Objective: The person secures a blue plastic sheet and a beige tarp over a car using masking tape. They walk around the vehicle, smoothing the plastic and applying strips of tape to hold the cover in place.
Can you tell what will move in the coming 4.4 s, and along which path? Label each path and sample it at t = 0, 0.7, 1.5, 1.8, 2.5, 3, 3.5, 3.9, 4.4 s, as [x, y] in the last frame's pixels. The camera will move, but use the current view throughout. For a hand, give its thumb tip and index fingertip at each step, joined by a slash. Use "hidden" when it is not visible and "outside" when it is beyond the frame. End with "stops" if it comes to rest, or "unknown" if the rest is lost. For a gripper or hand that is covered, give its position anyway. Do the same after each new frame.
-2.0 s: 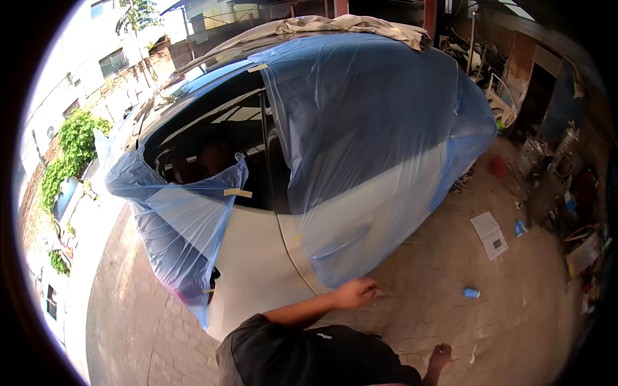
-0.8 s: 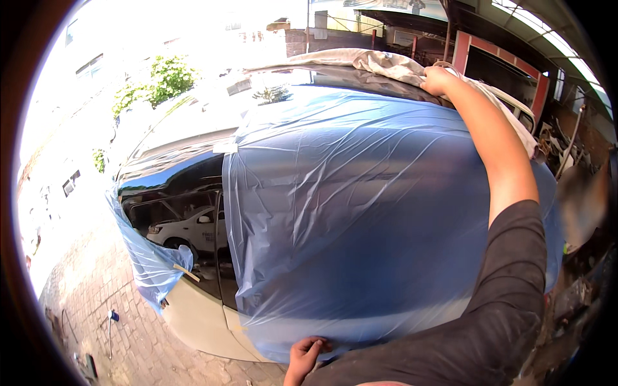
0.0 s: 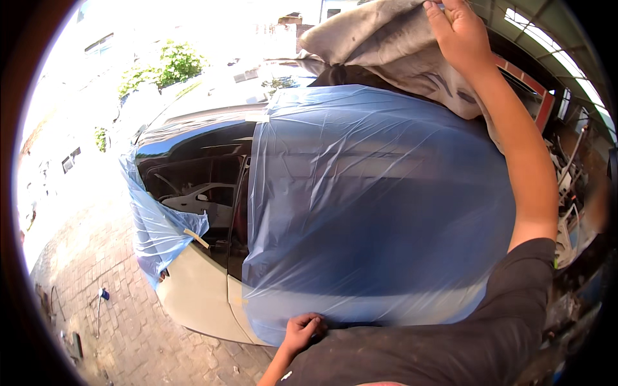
beige cloth tarp: [401, 50] [407, 169] [392, 180] [396, 167] [428, 195] [379, 204] [286, 203] [257, 217] [240, 203]
roll of yellow masking tape: [460, 90] [446, 297] [539, 168] [541, 189] [540, 233] [537, 258] [471, 276] [213, 318] [204, 320]
left hand: [317, 319]/[323, 319] [264, 165]/[280, 153] [84, 310]/[80, 286] [69, 290]/[68, 285] [76, 290]/[83, 301] [90, 309]/[94, 303] [120, 316]/[122, 310] [224, 352]/[221, 342] [149, 233]/[149, 217]
right hand: [431, 5]/[430, 7] [410, 297]/[402, 300] [515, 148]/[532, 148] [536, 133]/[536, 139] [542, 263]/[535, 272] [534, 238]/[544, 242] [437, 268]/[452, 258] [197, 357]/[199, 298] [193, 344]/[198, 338]

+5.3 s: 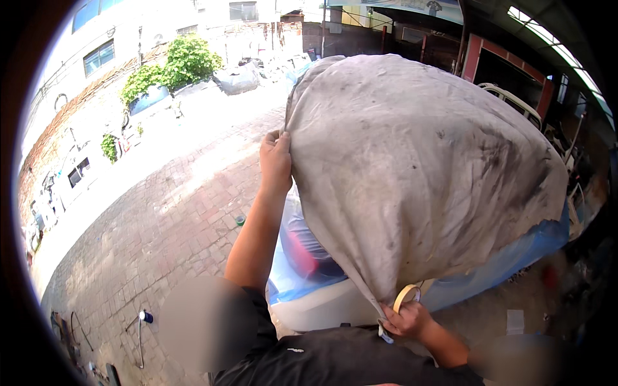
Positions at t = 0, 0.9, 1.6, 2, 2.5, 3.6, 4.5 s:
beige cloth tarp: [420, 164] [400, 212] [404, 210] [436, 195] [424, 182] [472, 117] [472, 117]
roll of yellow masking tape: [407, 297] [399, 351] [426, 359] [448, 275] [456, 304] [243, 223] [245, 184]
left hand: [285, 132]/[288, 131] [334, 273]/[319, 256] [308, 290]/[305, 287] [310, 312]/[309, 310] [328, 306]/[327, 305] [215, 285]/[215, 287] [188, 241]/[188, 245]
right hand: [385, 320]/[379, 304] [369, 356]/[378, 344] [407, 355]/[411, 348] [442, 264]/[440, 272] [450, 284]/[458, 288] [233, 229]/[235, 210] [232, 190]/[238, 184]

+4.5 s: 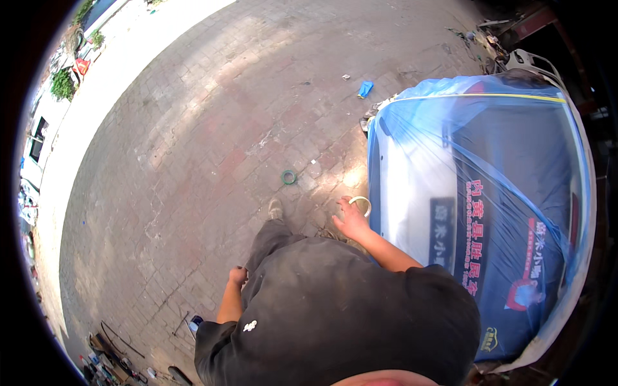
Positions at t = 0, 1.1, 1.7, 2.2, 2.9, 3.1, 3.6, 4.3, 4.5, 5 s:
beige cloth tarp: [585, 241] [585, 241] [585, 241] [585, 241] [564, 180] [549, 173] [517, 181] [507, 190] [503, 188] [503, 188]
roll of yellow masking tape: [359, 207] hidden hidden hidden hidden [420, 134] [491, 108] [484, 119] [446, 112] hidden
left hand: [244, 266]/[241, 267] [298, 91]/[294, 96] [346, 81]/[341, 84] [500, 91]/[512, 84] [531, 71]/[530, 75] [523, 69]/[519, 72] [451, 87]/[470, 94] [414, 94]/[429, 97] [368, 84]/[371, 89] [364, 61]/[361, 64]
right hand: [334, 216]/[339, 200] [387, 135]/[389, 141] [367, 145]/[365, 156] [323, 147]/[320, 155] [352, 148]/[350, 154] [418, 119]/[423, 126] [494, 100]/[499, 114] [487, 112]/[497, 123] [445, 103]/[457, 113] [331, 118]/[329, 128]

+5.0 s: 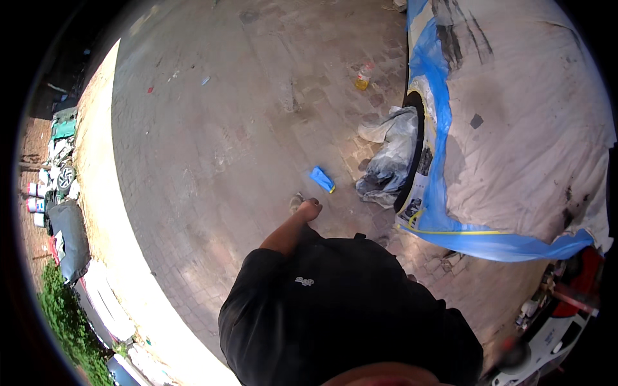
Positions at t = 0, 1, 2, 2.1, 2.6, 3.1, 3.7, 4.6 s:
beige cloth tarp: [526, 125] [526, 125] [526, 125] [526, 125] [497, 11] [491, 6] [497, 20] outside
roll of yellow masking tape: hidden hidden hidden hidden [433, 31] [438, 17] [436, 21] outside
left hand: [320, 208]/[317, 206] [232, 127]/[231, 128] outside outside outside outside outside outside
right hand: [397, 277]/[402, 277] [351, 97]/[355, 99] [371, 72]/[370, 77] [386, 60]/[387, 66] [441, 27]/[447, 35] [450, 15]/[453, 23] [449, 19]/[451, 26] outside

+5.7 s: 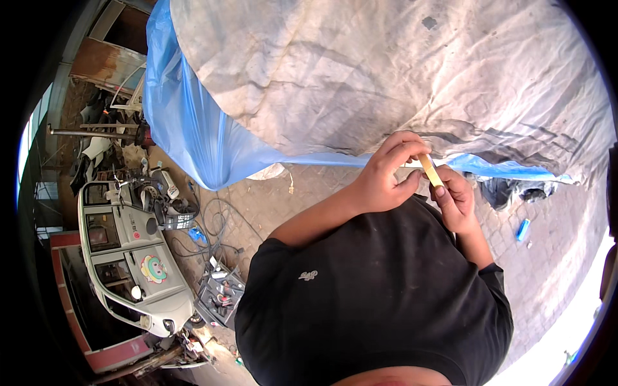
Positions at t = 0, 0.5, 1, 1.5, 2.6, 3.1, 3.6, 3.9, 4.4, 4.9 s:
roll of yellow masking tape: [431, 172] [433, 162] [431, 161] [431, 159] [427, 161] [422, 167] [416, 159] [409, 158] [383, 145] [362, 151]
short strip of masking tape: hidden hidden hidden hidden hidden [397, 169] [400, 165] [386, 162] [363, 158] [342, 167]
left hand: [422, 173]/[429, 156] [416, 180]/[416, 170] [415, 181]/[415, 168] [413, 179]/[413, 168] [405, 173]/[404, 171] [385, 173]/[382, 168] [398, 174]/[396, 165] [392, 171]/[388, 167] [360, 165]/[360, 161] [337, 170]/[337, 167]
right hand: [437, 188]/[427, 179] [428, 188]/[424, 173] [426, 188]/[422, 172] [426, 187]/[419, 169] [421, 189]/[416, 171] [413, 178]/[410, 168] [408, 174]/[405, 170] [400, 173]/[397, 169] [366, 157]/[370, 140] [345, 162]/[349, 150]

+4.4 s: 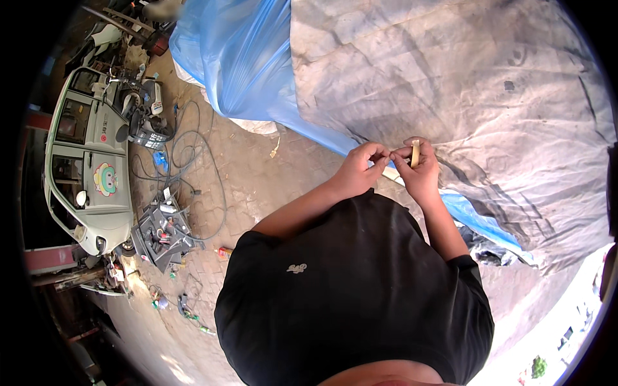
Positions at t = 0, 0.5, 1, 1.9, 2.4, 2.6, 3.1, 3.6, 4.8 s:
roll of yellow masking tape: [415, 153] [392, 148] [384, 177] [390, 209] [393, 209] [395, 209] [394, 214] [378, 192] [427, 263]
short strip of masking tape: [391, 154] [364, 153] [322, 128] hidden hidden hidden hidden hidden hidden
left hand: [384, 159]/[386, 156] [358, 152]/[358, 151] [323, 127]/[323, 129] [342, 133]/[338, 134] [342, 133]/[338, 130] [341, 134]/[338, 132] [336, 136]/[333, 136] [377, 188]/[377, 186] [416, 259]/[416, 256]
right hand: [395, 155]/[406, 143] [371, 150]/[381, 141] [370, 180]/[375, 171] [377, 208]/[382, 203] [381, 206]/[386, 202] [382, 207]/[387, 204] [382, 211]/[390, 207] [375, 201]/[380, 183] [416, 265]/[417, 262]

